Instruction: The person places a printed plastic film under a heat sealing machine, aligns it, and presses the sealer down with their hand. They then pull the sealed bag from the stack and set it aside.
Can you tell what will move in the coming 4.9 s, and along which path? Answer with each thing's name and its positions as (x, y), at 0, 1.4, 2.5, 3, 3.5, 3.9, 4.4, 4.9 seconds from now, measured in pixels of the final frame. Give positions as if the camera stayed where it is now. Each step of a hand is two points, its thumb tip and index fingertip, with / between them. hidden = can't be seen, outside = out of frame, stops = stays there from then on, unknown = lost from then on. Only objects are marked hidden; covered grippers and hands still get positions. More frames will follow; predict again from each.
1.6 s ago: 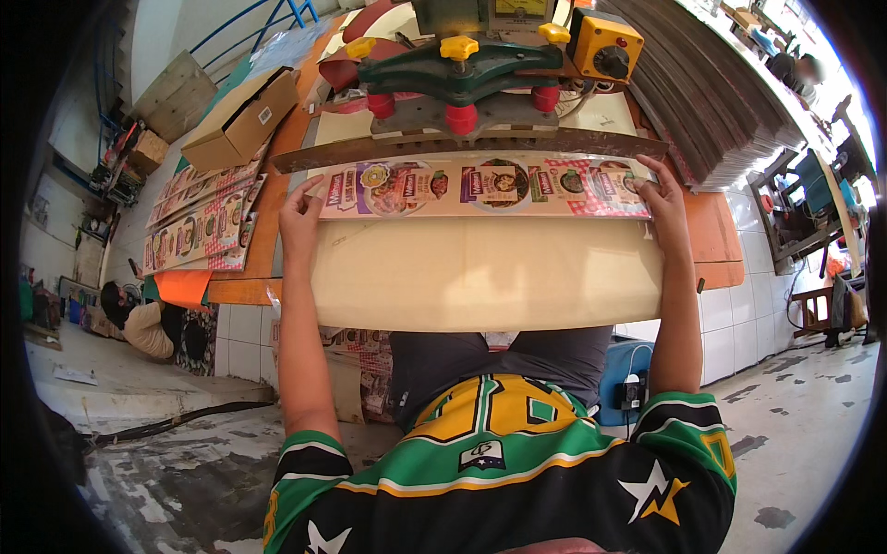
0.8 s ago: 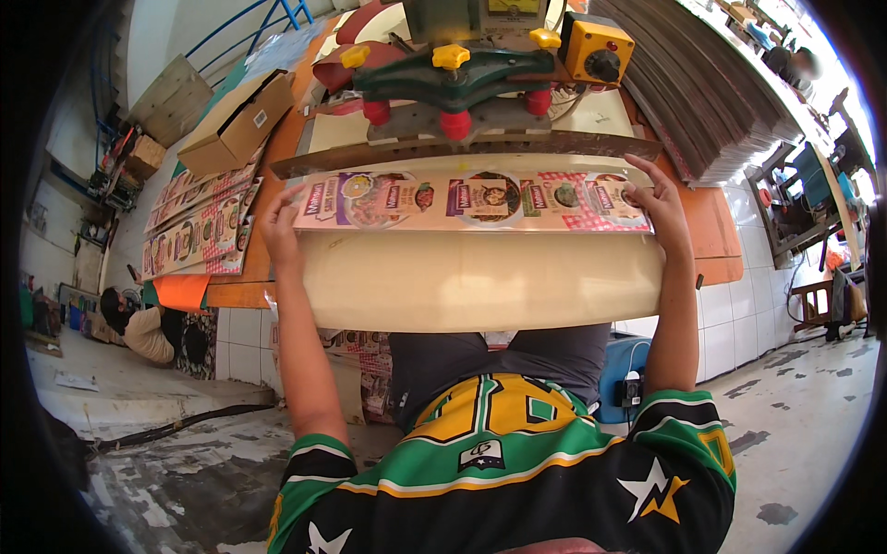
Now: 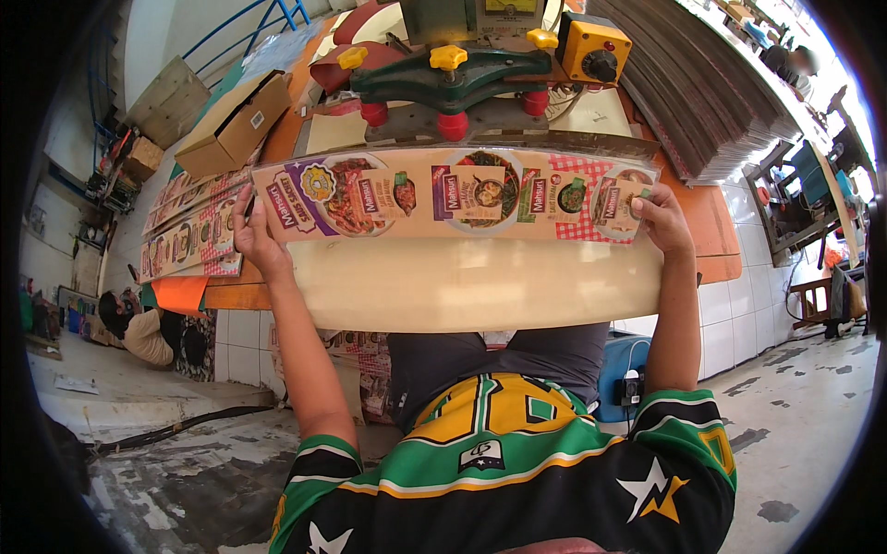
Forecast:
left hand: (257, 205)/(248, 188) (266, 200)/(270, 194) (273, 200)/(275, 199) (285, 202)/(281, 204) (290, 205)/(284, 201) (296, 207)/(289, 199) (284, 206)/(283, 206) (285, 197)/(276, 189)
right hand: (634, 202)/(629, 203) (634, 193)/(626, 193) (631, 190)/(621, 182) (636, 191)/(630, 177) (644, 205)/(643, 199) (651, 200)/(652, 202) (646, 181)/(639, 178) (651, 172)/(637, 170)

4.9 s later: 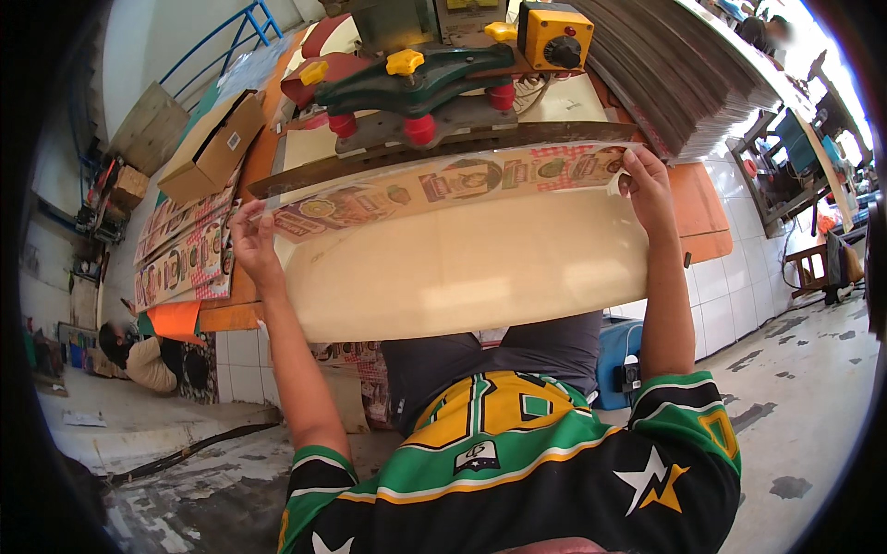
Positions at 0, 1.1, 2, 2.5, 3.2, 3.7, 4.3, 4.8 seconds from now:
long printed strip in clear plastic sleeve: (441, 183) (455, 219) (451, 219) (451, 221) (433, 233) (350, 289) (414, 342) (399, 345)
left hand: (266, 214)/(257, 207) (454, 194)/(441, 186) (435, 183)/(434, 163) (432, 187)/(430, 161) (440, 201)/(432, 194) (530, 215)/(523, 211) (520, 258)/(506, 229) (508, 253)/(505, 247)
right hand: (630, 154)/(615, 153) (638, 159)/(623, 157) (636, 159)/(618, 156) (631, 157)/(617, 158) (605, 170)/(598, 178) (529, 246)/(517, 231) (518, 266)/(501, 256) (517, 273)/(505, 268)

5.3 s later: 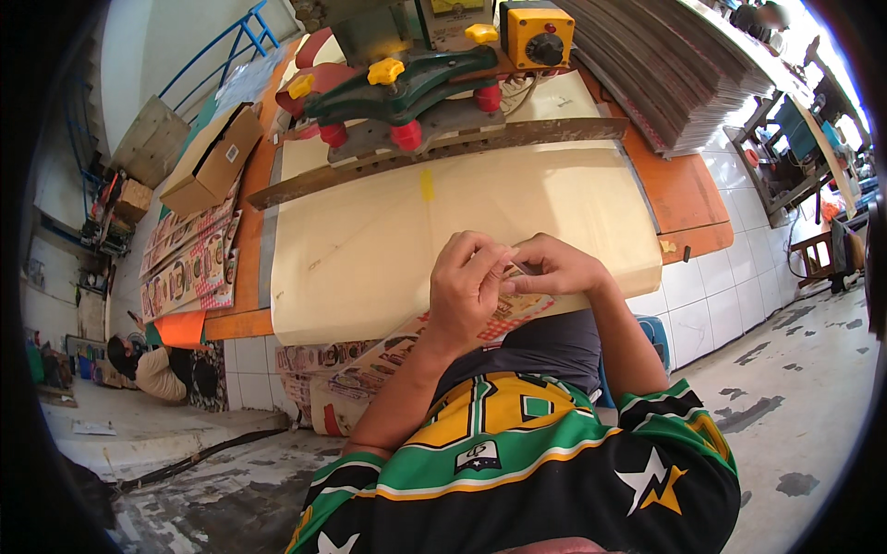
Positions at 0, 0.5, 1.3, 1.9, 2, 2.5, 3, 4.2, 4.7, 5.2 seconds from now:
long printed strip in clear plastic sleeve: (395, 349) (388, 357) (386, 355) (374, 358) (371, 358) (336, 343) (411, 337) (637, 211) (583, 217) (567, 231)
left hand: (505, 254)/(507, 250) (513, 260)/(516, 244) (484, 255)/(496, 253) (445, 267)/(469, 267) (439, 269)/(464, 270) (355, 254)/(377, 254) (234, 307)/(241, 299) (224, 314)/(219, 297) (282, 252)/(285, 236) (359, 243)/(345, 222)
right hand: (507, 288)/(500, 279) (506, 292)/(505, 284) (484, 289)/(485, 285) (461, 307)/(455, 296) (458, 309)/(454, 301) (452, 322)/(434, 304) (546, 317)/(518, 303) (781, 217)/(771, 202) (739, 207)/(728, 197) (732, 213)/(722, 202)

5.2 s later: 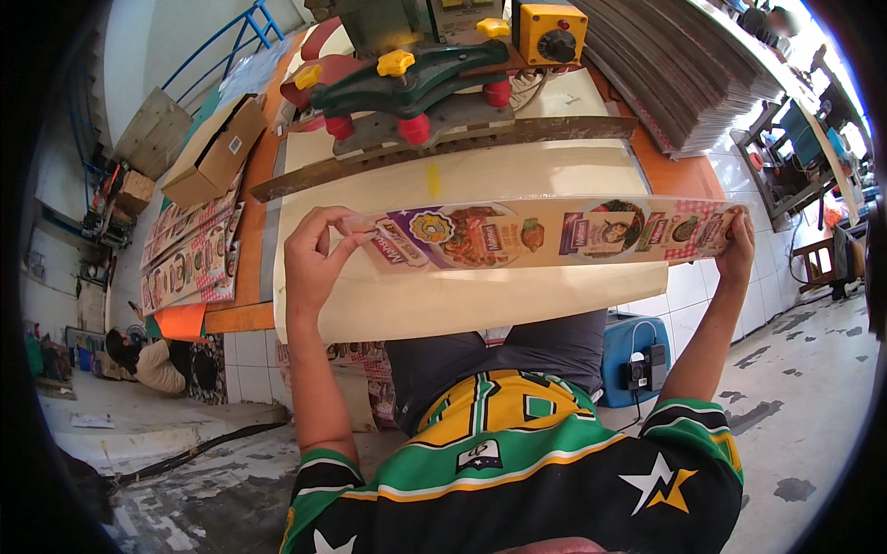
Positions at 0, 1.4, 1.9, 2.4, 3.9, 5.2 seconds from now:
long printed strip in clear plastic sleeve: (575, 230) (475, 355) (558, 273) (564, 235) (362, 246) (333, 293)
left hand: (364, 237)/(350, 216) (207, 302)/(217, 301) (202, 370)/(213, 365) (299, 382)/(304, 376) (303, 353)/(315, 296) (354, 328)/(350, 296)
right hand: (738, 216)/(729, 205) (700, 385)/(697, 368) (782, 264)/(771, 242) (752, 231)/(742, 217) (601, 196)/(567, 191) (533, 254)/(514, 269)

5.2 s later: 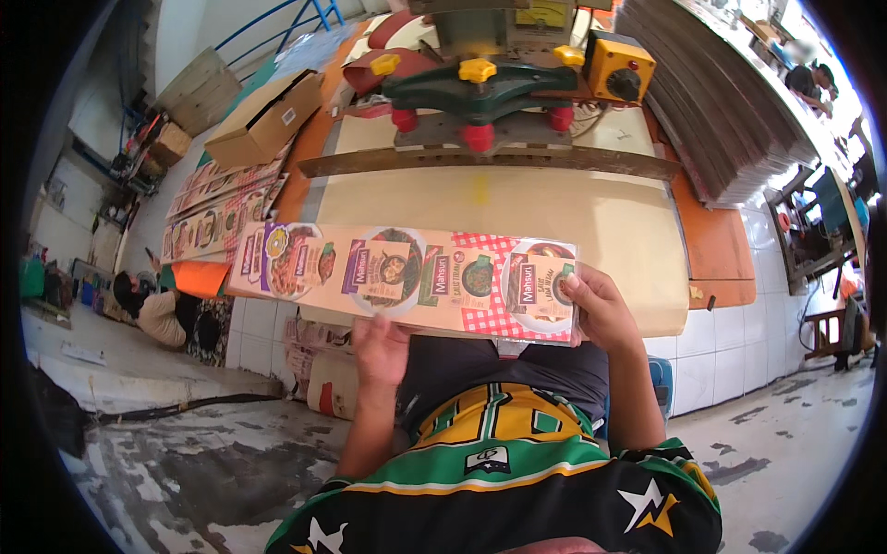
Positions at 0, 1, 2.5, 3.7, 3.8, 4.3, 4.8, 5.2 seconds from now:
long printed strip in clear plastic sleeve: (377, 274) (202, 195) (228, 191) stops
left hand: (382, 314)/(382, 282) (187, 212)/(186, 214) (333, 264)/(331, 243) (344, 263)/(346, 249) stops
right hand: (569, 274)/(548, 285) (593, 257)/(585, 260) (829, 161)/(834, 165) (805, 144)/(809, 130) (806, 145)/(809, 134) (812, 145)/(814, 144) (811, 146)/(814, 141) (816, 132)/(824, 129)

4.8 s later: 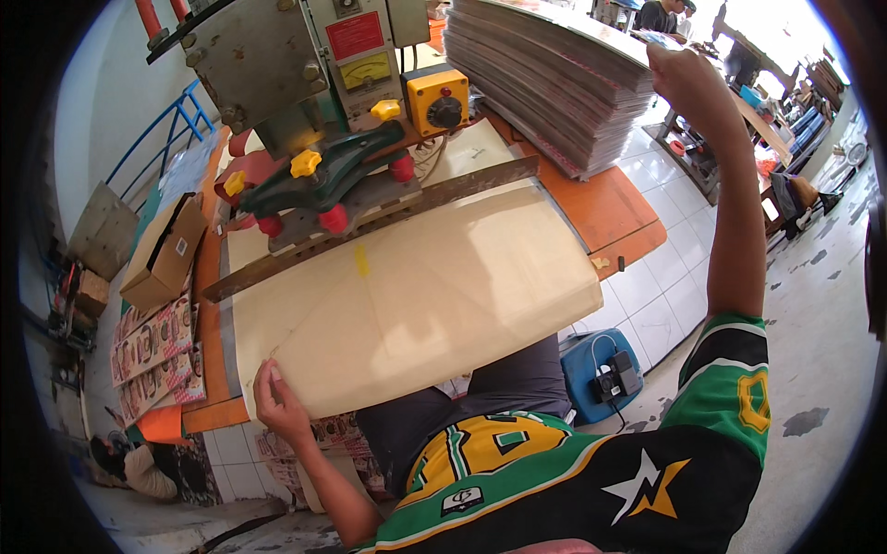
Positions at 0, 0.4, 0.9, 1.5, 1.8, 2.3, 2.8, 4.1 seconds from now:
right hand: (658, 71)/(659, 64) (657, 55)/(665, 47) (658, 67)/(654, 47) (661, 72)/(653, 50) (659, 72)/(653, 56) (659, 73)/(661, 64) (647, 57)/(654, 53) (650, 63)/(645, 53)

